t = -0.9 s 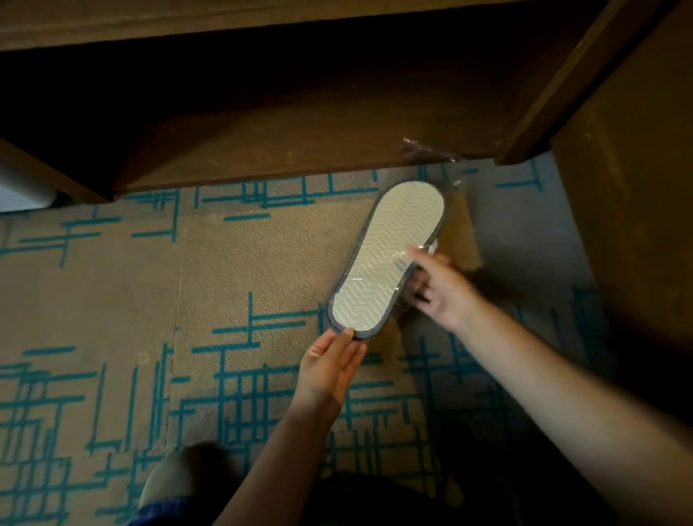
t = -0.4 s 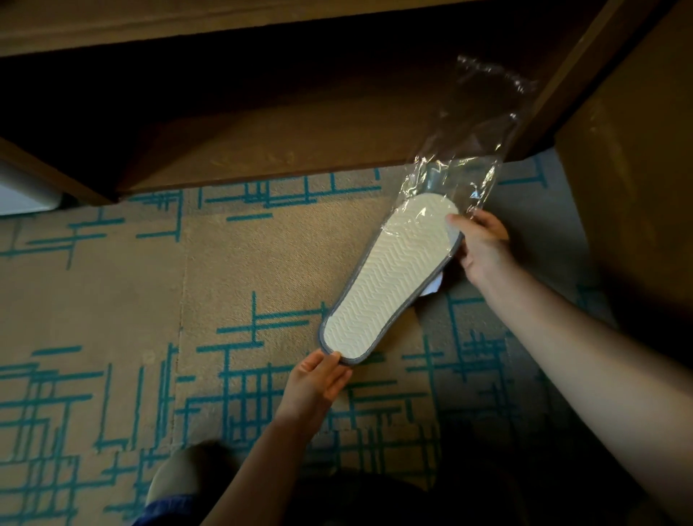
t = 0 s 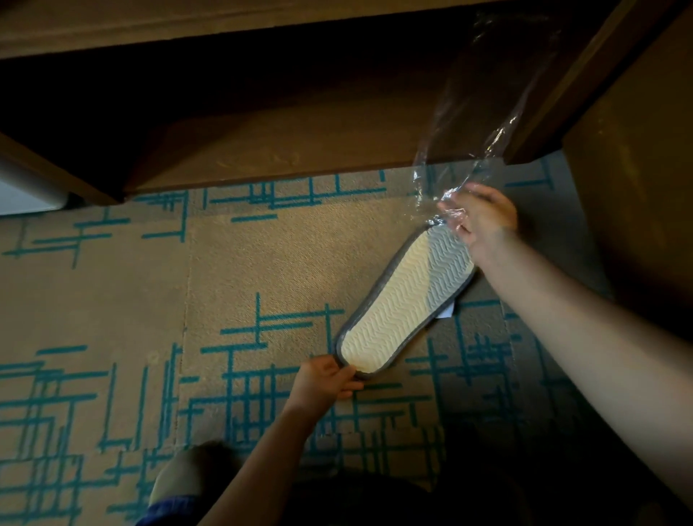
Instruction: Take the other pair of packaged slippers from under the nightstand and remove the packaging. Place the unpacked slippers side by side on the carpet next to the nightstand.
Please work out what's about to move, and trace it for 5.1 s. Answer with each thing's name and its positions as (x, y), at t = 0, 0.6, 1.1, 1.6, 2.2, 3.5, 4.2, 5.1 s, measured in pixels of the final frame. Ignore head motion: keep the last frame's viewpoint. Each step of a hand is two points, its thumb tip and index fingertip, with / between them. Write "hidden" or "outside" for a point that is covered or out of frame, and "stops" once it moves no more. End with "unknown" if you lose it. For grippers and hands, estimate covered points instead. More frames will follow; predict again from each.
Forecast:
clear plastic bag: (479, 119) (352, 216) (360, 215) (400, 204) (386, 216) stops
white slipper with gray trim: (407, 297) (438, 306) (438, 306) (438, 306) (453, 311) (389, 302) (382, 310) (400, 303)
white slipper with gray trim: hidden hidden hidden hidden hidden (446, 335) (426, 354) (350, 356)
left hand: (354, 365)/(356, 368) (307, 331)/(302, 318) (359, 299)/(348, 257) (357, 277)/(355, 240) (428, 386)/(421, 317) (342, 339)/(335, 322) (386, 308)/(382, 302) (318, 335)/(314, 334)
right hand: (447, 196)/(460, 183) (399, 296)/(397, 295) (388, 352)/(388, 297) (395, 360)/(402, 310) (463, 291)/(500, 248) (518, 297)/(517, 284) (471, 269)/(460, 248) (419, 299)/(437, 289)

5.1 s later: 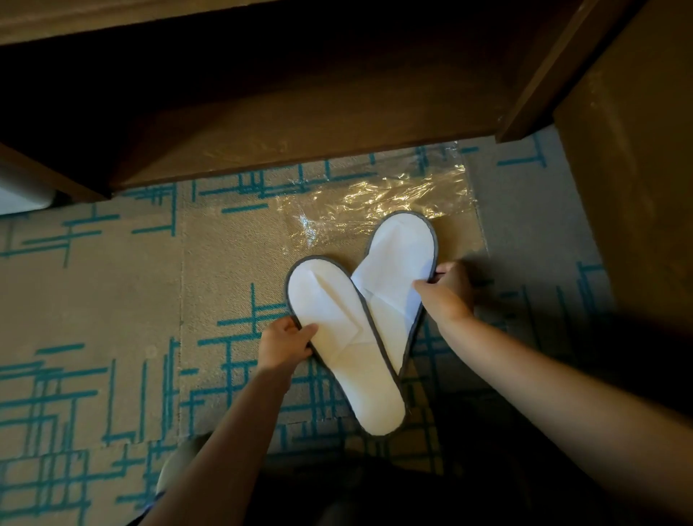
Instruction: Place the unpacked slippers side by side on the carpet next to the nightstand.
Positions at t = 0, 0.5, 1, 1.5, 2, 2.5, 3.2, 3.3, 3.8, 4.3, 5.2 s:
white slipper with gray trim: (394, 287) (440, 270) (426, 294) (428, 284) (429, 287) (430, 286) (439, 278) (445, 276) (461, 256) (462, 251) (470, 248)
white slipper with gray trim: (346, 342) (350, 346) (371, 351) (445, 352) (455, 353) (458, 352) (457, 348) (460, 346) (472, 331) (477, 323) (484, 320)
left hand: (315, 323)/(310, 322) (313, 328)/(310, 329) (328, 350)/(327, 287) (382, 348)/(377, 293) (376, 345)/(368, 307) (389, 336)/(387, 285) (399, 374)/(402, 297) (400, 368)/(406, 293) (412, 348)/(428, 274) (420, 346)/(432, 273) (424, 338)/(435, 270)
right hand: (414, 283)/(431, 272) (476, 246)/(477, 228) (429, 248)/(412, 242) (434, 325)/(437, 283) (440, 409)/(433, 349) (447, 393)/(431, 343) (452, 402)/(435, 345) (451, 393)/(437, 337) (461, 367)/(470, 316) (472, 354)/(475, 305) (479, 351)/(484, 303)

